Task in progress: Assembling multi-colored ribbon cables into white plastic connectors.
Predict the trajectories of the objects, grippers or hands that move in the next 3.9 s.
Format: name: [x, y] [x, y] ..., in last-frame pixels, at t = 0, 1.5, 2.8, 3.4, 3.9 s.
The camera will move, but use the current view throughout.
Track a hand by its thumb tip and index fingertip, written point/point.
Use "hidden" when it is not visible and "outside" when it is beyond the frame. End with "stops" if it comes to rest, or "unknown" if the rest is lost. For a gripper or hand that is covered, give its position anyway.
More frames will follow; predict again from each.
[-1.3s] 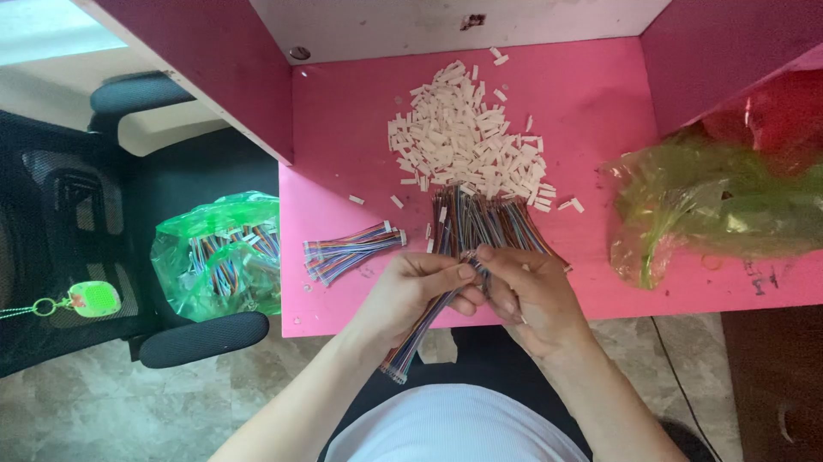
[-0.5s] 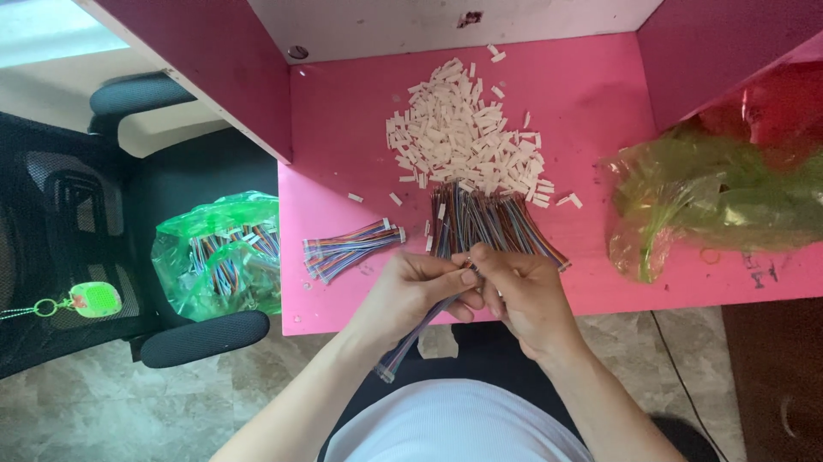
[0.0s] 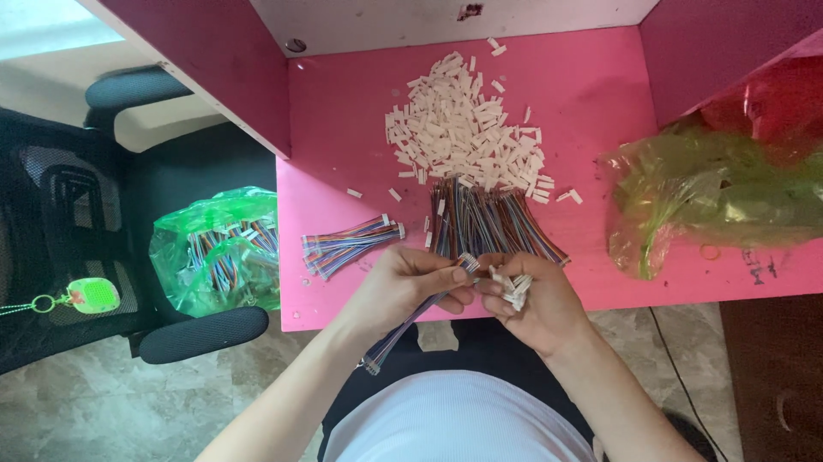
handful of white plastic connectors: [514, 290] [529, 301] [532, 297] [519, 276] [521, 272]
white plastic connector: hidden [477, 286] [479, 281] [473, 278] [475, 270]
left hand: [459, 270]/[469, 279] [460, 296]/[455, 312] [463, 293]/[459, 308] [462, 290]/[462, 298] [468, 282]/[468, 296]
right hand: [505, 269]/[489, 264] [494, 285]/[480, 279] [496, 280]/[478, 269] [477, 281]/[474, 273] [479, 277]/[476, 267]

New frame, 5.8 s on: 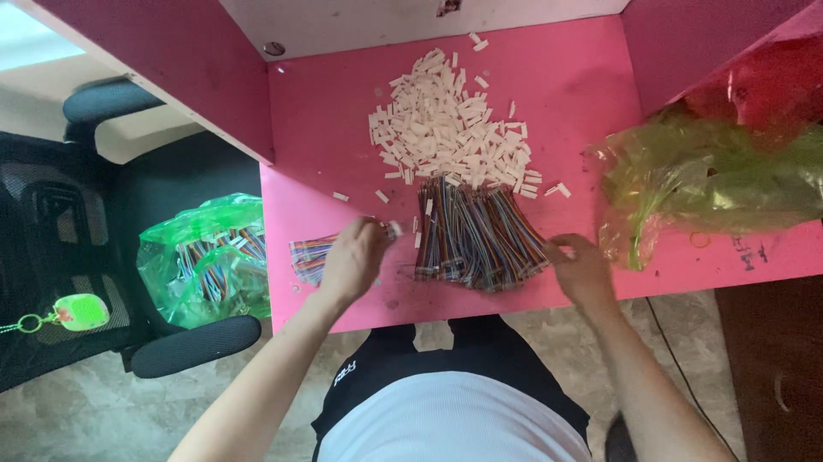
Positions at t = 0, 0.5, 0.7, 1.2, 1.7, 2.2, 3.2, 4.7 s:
multi-colored ribbon cable: [354, 257] [350, 277] stops
multi-colored ribbon cable: [527, 228] [533, 229] [513, 204] [409, 205] [410, 194] [456, 210] [437, 221] [431, 320]
handful of white plastic connectors: hidden hidden hidden hidden [517, 290] hidden hidden [515, 259]
white plastic connector: [395, 230] [397, 244] stops
left hand: [389, 241]/[384, 234] [431, 254]/[429, 243] [488, 256]/[498, 249] [449, 255]/[449, 255] [419, 210]/[393, 210] [425, 231]/[420, 219] [458, 259]/[471, 274] [460, 268]/[477, 276]
right hand: [538, 244]/[539, 245] [549, 257]/[556, 264] [553, 249]/[542, 262] [496, 251]/[482, 264] [497, 249]/[481, 258] [488, 209]/[488, 205] [469, 275]/[469, 289] [473, 247]/[460, 250]

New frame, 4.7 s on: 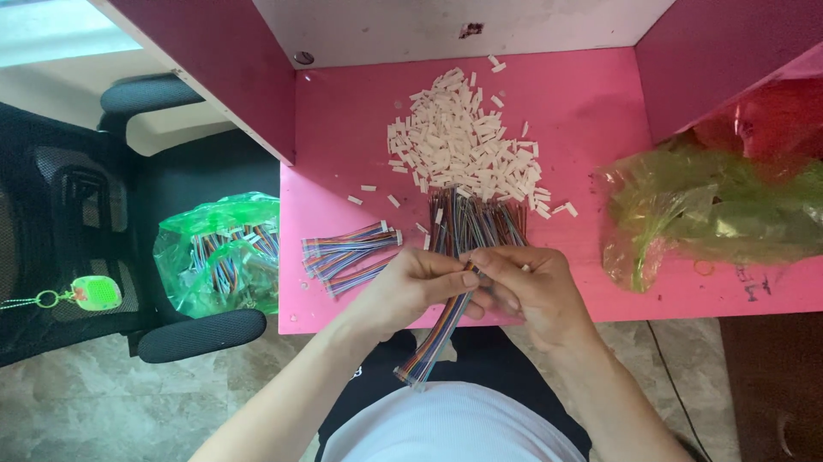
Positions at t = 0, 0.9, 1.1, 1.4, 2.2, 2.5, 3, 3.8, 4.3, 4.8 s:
multi-colored ribbon cable: [441, 325] [418, 330] [418, 329] [412, 323] [405, 313] [405, 311] [404, 310] [405, 306] [408, 310] [412, 307]
handful of white plastic connectors: [525, 272] [504, 295] [503, 303] [510, 307] [530, 318] [526, 314] [528, 314] [517, 282] stops
left hand: [472, 276]/[487, 285] [458, 300]/[468, 308] [458, 299]/[468, 305] [455, 299]/[462, 307] [452, 304]/[454, 316] [452, 301]/[452, 314] [458, 300]/[455, 312] [459, 298]/[455, 305] [454, 292]/[456, 304] [459, 280]/[465, 293]
right hand: [485, 258]/[471, 260] [487, 268]/[472, 266] [481, 278]/[464, 270] [481, 289]/[466, 285] [493, 297]/[477, 288] [492, 295]/[476, 284] [492, 292]/[477, 284] [482, 291]/[476, 282] [485, 291]/[478, 281] [489, 286]/[481, 276]

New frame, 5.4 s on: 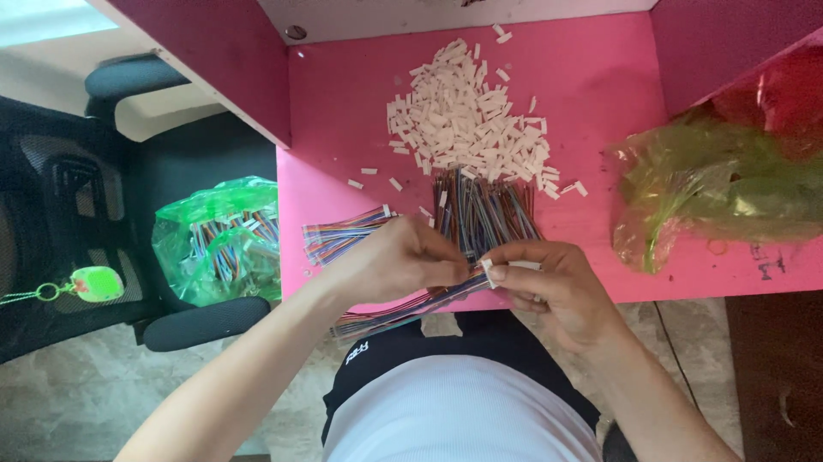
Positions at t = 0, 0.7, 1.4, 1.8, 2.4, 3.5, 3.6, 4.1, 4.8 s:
multi-colored ribbon cable: [411, 304] [412, 282] [413, 297] [414, 274] [416, 272] [365, 228] [370, 228] [356, 228] [356, 228]
multi-colored ribbon cable: hidden hidden hidden hidden hidden [533, 232] [533, 232] [504, 227] [455, 204]
white plastic connector: [489, 272] [481, 265] [485, 270] [486, 262] [482, 260] [399, 207] [400, 202] [393, 199] [393, 199]
left hand: [457, 276]/[460, 279] [461, 269]/[462, 274] [462, 272]/[453, 276] [465, 261]/[462, 257] [461, 274]/[452, 277] [384, 216]/[376, 199] [394, 219]/[385, 197] [495, 243]/[523, 240] [477, 253]/[486, 250]
right hand: [500, 273]/[488, 264] [485, 271]/[480, 262] [493, 270]/[482, 263] [487, 266]/[481, 258] [484, 266]/[477, 261] [539, 265]/[554, 246] [542, 269]/[554, 256] [522, 260]/[509, 265] [473, 277]/[474, 294]

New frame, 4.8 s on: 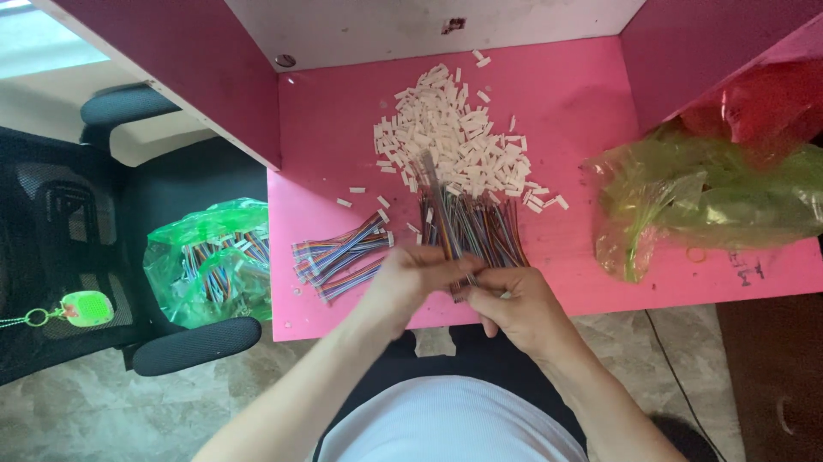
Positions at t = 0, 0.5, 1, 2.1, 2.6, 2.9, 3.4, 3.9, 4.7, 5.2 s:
multi-colored ribbon cable: [444, 221] [446, 305] [436, 302] [417, 326] [399, 317] [395, 318] [393, 321] [395, 321] [396, 323] [397, 305]
handful of white plastic connectors: hidden [528, 283] [515, 281] [504, 307] [521, 316] [516, 318] [519, 319] [518, 321] [510, 297] [501, 294]
white plastic connector: hidden hidden hidden hidden [475, 295] [470, 297] [471, 297] [472, 297] [465, 290] [459, 289]
left hand: [465, 268]/[474, 266] [470, 261]/[480, 260] [472, 268]/[479, 278] [462, 307]/[469, 316] [448, 306]/[452, 320] [445, 306]/[449, 317] [445, 309]/[447, 323] [448, 307]/[448, 320] [453, 304]/[450, 314] [448, 301]/[438, 317]
right hand: [463, 292]/[464, 309] [507, 238]/[483, 249] [493, 235]/[482, 261] [481, 292]/[458, 274] [492, 293]/[475, 286] [488, 293]/[469, 287] [488, 294]/[469, 287] [489, 293]/[470, 290] [472, 292]/[466, 291] [465, 295]/[459, 289]

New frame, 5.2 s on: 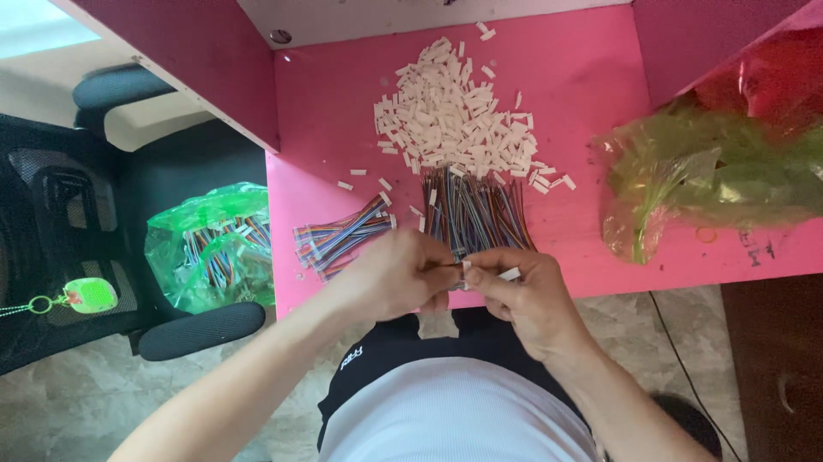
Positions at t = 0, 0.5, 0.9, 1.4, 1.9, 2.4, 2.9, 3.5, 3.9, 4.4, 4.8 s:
multi-colored ribbon cable: [401, 285] [403, 271] [350, 238] [365, 242] stops
multi-colored ribbon cable: hidden hidden [518, 222] [518, 225] [498, 198] [455, 236] [446, 304] [434, 306] [432, 305] [417, 315] [418, 313]
handful of white plastic connectors: [509, 273] [509, 264] hidden hidden hidden [501, 306] hidden hidden hidden [517, 288] [524, 294]
white plastic connector: [465, 268] [464, 258] hidden hidden hidden hidden hidden [413, 221] stops
left hand: [454, 280]/[444, 297] [452, 278]/[438, 286] [386, 215]/[385, 202] [451, 254]/[453, 246] [500, 246]/[499, 249] [450, 180]/[469, 182] [488, 260]/[496, 264] [480, 254]/[487, 263] [476, 253]/[486, 263] [465, 279]/[473, 287] [468, 281]/[476, 292]
right hand: [472, 275]/[465, 268] [473, 261]/[465, 256] [541, 249]/[553, 245] [531, 258]/[540, 263] [513, 268]/[507, 280] [469, 302]/[465, 320] [507, 222]/[489, 249] [518, 225]/[513, 275] [503, 227]/[472, 249] [499, 259]/[484, 245] [499, 263]/[491, 256]

